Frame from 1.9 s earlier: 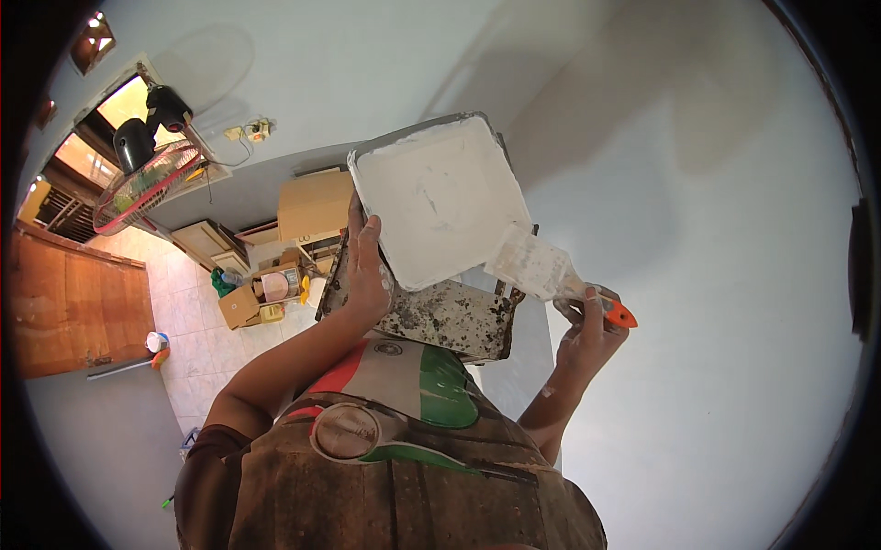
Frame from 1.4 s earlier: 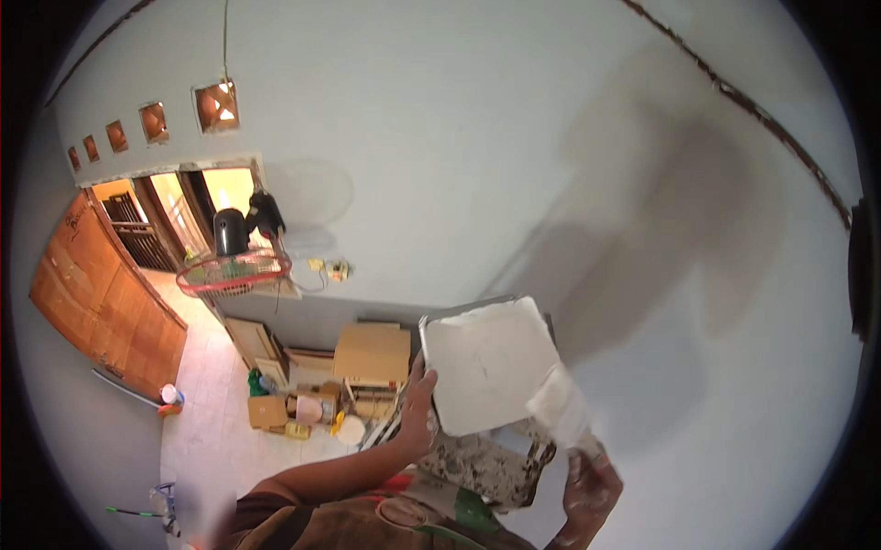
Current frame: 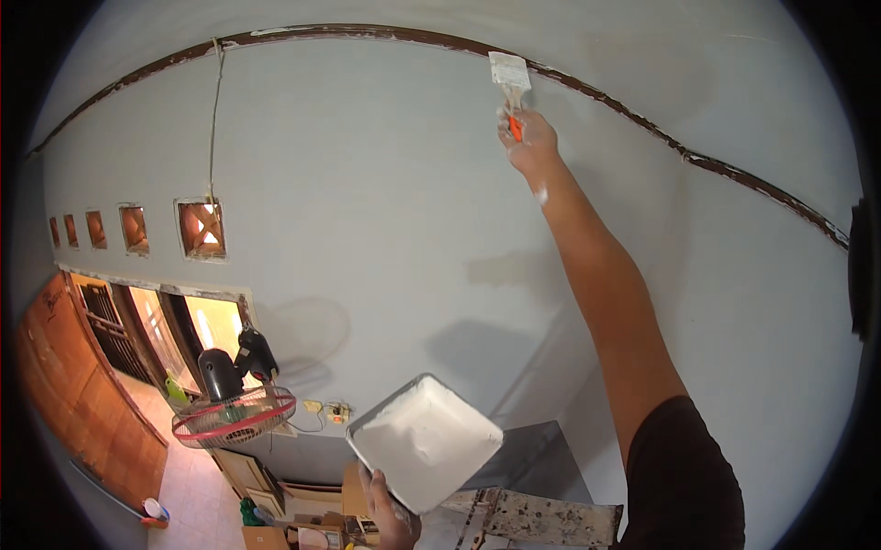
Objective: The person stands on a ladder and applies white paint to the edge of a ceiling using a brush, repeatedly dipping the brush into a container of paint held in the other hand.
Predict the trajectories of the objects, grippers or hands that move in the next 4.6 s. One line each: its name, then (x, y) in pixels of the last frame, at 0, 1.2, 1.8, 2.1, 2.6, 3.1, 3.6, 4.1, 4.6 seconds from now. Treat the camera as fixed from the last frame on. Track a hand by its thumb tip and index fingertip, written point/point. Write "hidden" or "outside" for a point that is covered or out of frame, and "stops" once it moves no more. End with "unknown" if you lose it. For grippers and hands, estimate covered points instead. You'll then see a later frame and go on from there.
square gray paint tray: (424, 441) (399, 458) (404, 461) (403, 465) (407, 471) (398, 481) (402, 481) (428, 488) (415, 488)
orange-handled paintbrush: (513, 94) (492, 64) (498, 80) (485, 62) (552, 55) (511, 52) (512, 54) (661, 24) (567, 33)
left hand: (388, 480)/(371, 450) (366, 491)/(353, 470) (366, 500)/(349, 478) (366, 504)/(349, 483) (371, 509)/(356, 487) (368, 518)/(353, 497) (369, 522)/(357, 501) (387, 525)/(375, 503) (386, 526)/(369, 503)
right hand: (512, 109)/(509, 103) (495, 63)/(495, 62) (504, 93)/(502, 87) (488, 67)/(489, 65) (560, 80)/(553, 63) (502, 69)/(495, 66) (517, 59)/(510, 60) (684, 48)/(657, 45) (561, 49)/(544, 65)

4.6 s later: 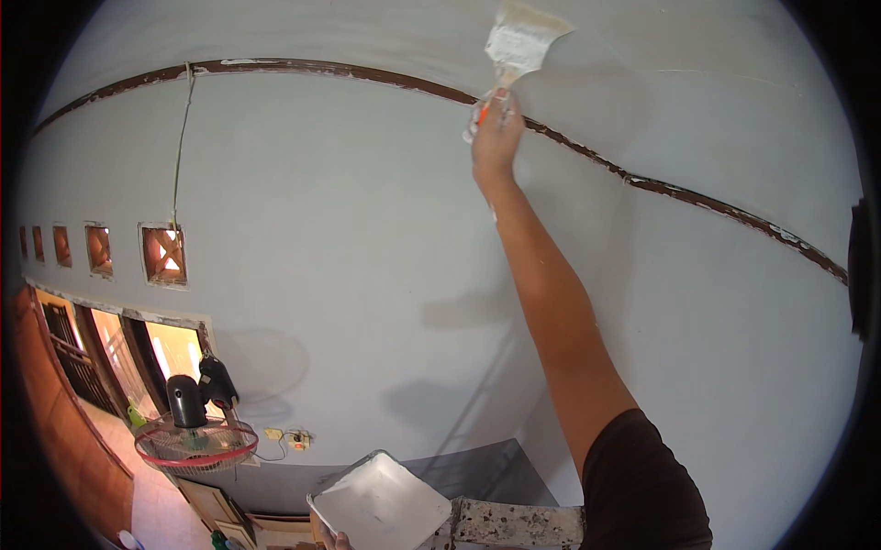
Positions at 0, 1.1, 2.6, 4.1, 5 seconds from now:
square gray paint tray: (380, 505) (389, 511) (354, 522) (319, 540) (336, 543)
orange-handled paintbrush: (507, 74) (756, 57) (514, 57) (435, 87) (459, 57)
left hand: (357, 543)/(337, 521) (365, 544)/(340, 522) outside/(311, 546) outside outside
right hand: (501, 90)/(484, 104) (779, 115)/(738, 137) (505, 70)/(490, 92) (430, 103)/(423, 116) (434, 89)/(430, 121)

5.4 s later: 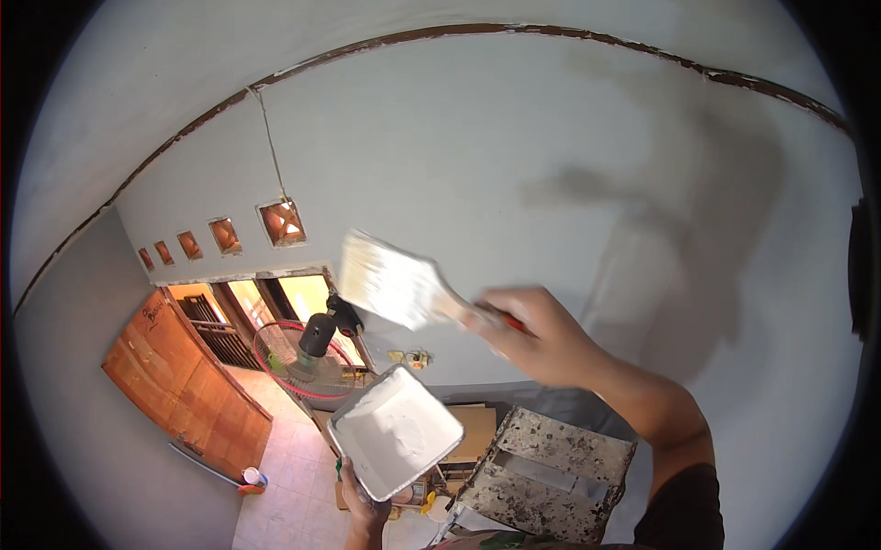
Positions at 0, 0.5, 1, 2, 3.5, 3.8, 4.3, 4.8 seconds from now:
square gray paint tray: (396, 432) (516, 410) (562, 431) (562, 435) (561, 447) (562, 437) (559, 432) (561, 428)
orange-handled paintbrush: (435, 297) (680, 438) (648, 459) (569, 455) (577, 423) (600, 426) (595, 487) (647, 448)
left hand: (381, 473)/(351, 455) (448, 416)/(476, 411) (506, 420)/(521, 405) (513, 429)/(525, 405) (523, 433)/(532, 414) (512, 427)/(520, 417) (507, 421)/(517, 408) (509, 421)/(518, 406)
right hand: (467, 320)/(478, 331) (695, 468)/(685, 455) (661, 491)/(666, 476) (564, 455)/(574, 447) (579, 411)/(588, 425) (604, 426)/(609, 422) (603, 505)/(600, 482) (672, 442)/(668, 442)

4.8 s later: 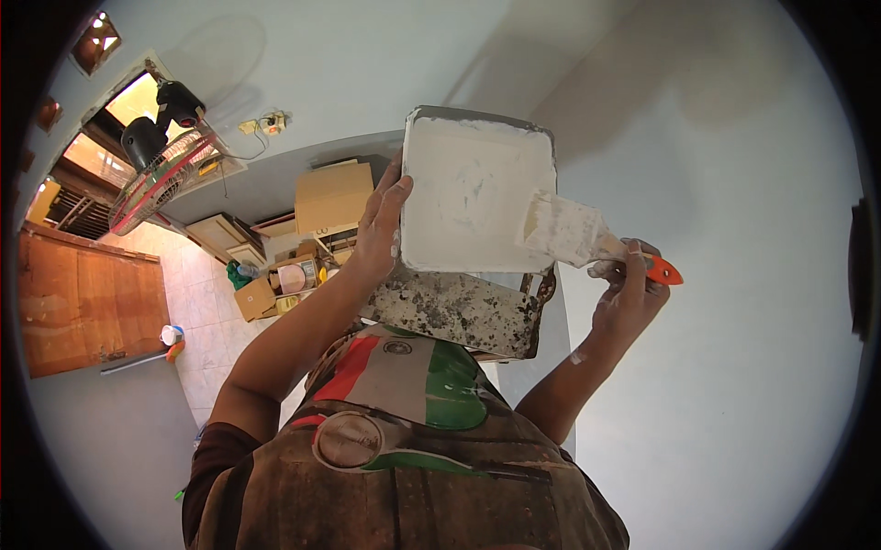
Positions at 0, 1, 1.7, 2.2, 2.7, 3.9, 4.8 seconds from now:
square gray paint tray: (479, 190) (466, 173) (452, 155) (371, 89) (288, 190) (275, 213) (271, 214)
orange-handled paintbrush: (599, 242) (583, 238) (559, 176) hidden hidden hidden hidden
left hand: (405, 179)/(413, 155) (392, 175)/(399, 152) (373, 163)/(383, 154) (281, 135)/(298, 109) (234, 248)/(245, 227) (252, 279)/(234, 257) (252, 279)/(237, 259)
right hand: (633, 246)/(625, 242) (623, 276)/(609, 256) (595, 225)/(560, 193) unknown

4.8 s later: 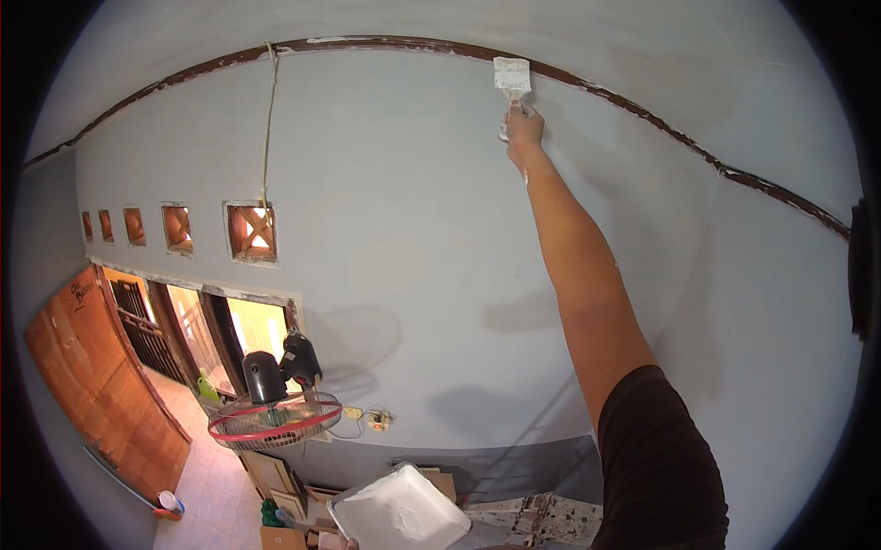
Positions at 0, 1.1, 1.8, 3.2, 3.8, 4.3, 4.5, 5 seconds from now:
square gray paint tray: (399, 513) (401, 518) (403, 506) (416, 525) outside (408, 534) (406, 531) (386, 521)
orange-handled paintbrush: (513, 94) (510, 75) (572, 32) (707, 4) (565, 82) (664, 44) (605, 43) (542, 91)
left hand: outside/(352, 536) outside/(357, 537) (374, 549)/(361, 529) outside/(363, 542) outside outside outside/(346, 547) outside/(333, 536)
right hand: (512, 99)/(506, 107) (510, 79)/(508, 86) (573, 48)/(567, 72) (697, 33)/(679, 49) (559, 96)/(550, 108) (660, 69)/(648, 84) (603, 60)/(587, 68) (541, 93)/(539, 109)

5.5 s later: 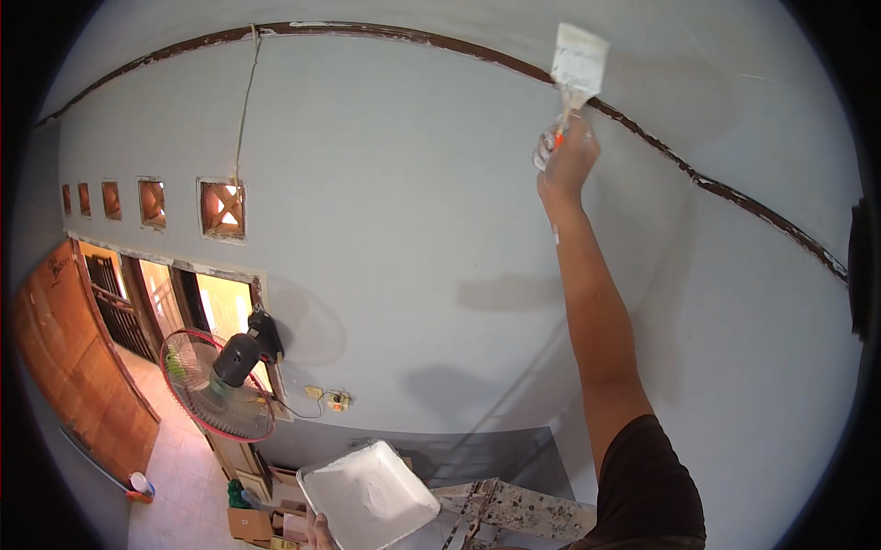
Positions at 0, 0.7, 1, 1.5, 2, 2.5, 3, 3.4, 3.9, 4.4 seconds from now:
square gray paint tray: (368, 499) (350, 490) (349, 484) (346, 489) (335, 485) (328, 489) (340, 485) (335, 487) (326, 497) (326, 494)
orange-handled paintbrush: (573, 94) (539, 87) (551, 75) (491, 77) (469, 64) (479, 60) (480, 74) (470, 66) (458, 58) (495, 39)
left hand: (334, 529)/(317, 509) (318, 529)/(303, 509) (318, 525)/(302, 503) (323, 532)/(304, 510) (313, 526)/(298, 505) (307, 527)/(293, 506) (304, 526)/(290, 506) (299, 523)/(288, 506) (295, 534)/(281, 513) (300, 534)/(284, 514)
right hand: (570, 111)/(562, 127) (539, 86)/(535, 94) (552, 83)/(542, 93) (495, 82)/(491, 90) (470, 65)/(465, 67) (476, 68)/(469, 80) (482, 73)/(478, 84) (472, 64)/(467, 72) (459, 57)/(455, 62) (498, 46)/(484, 60)

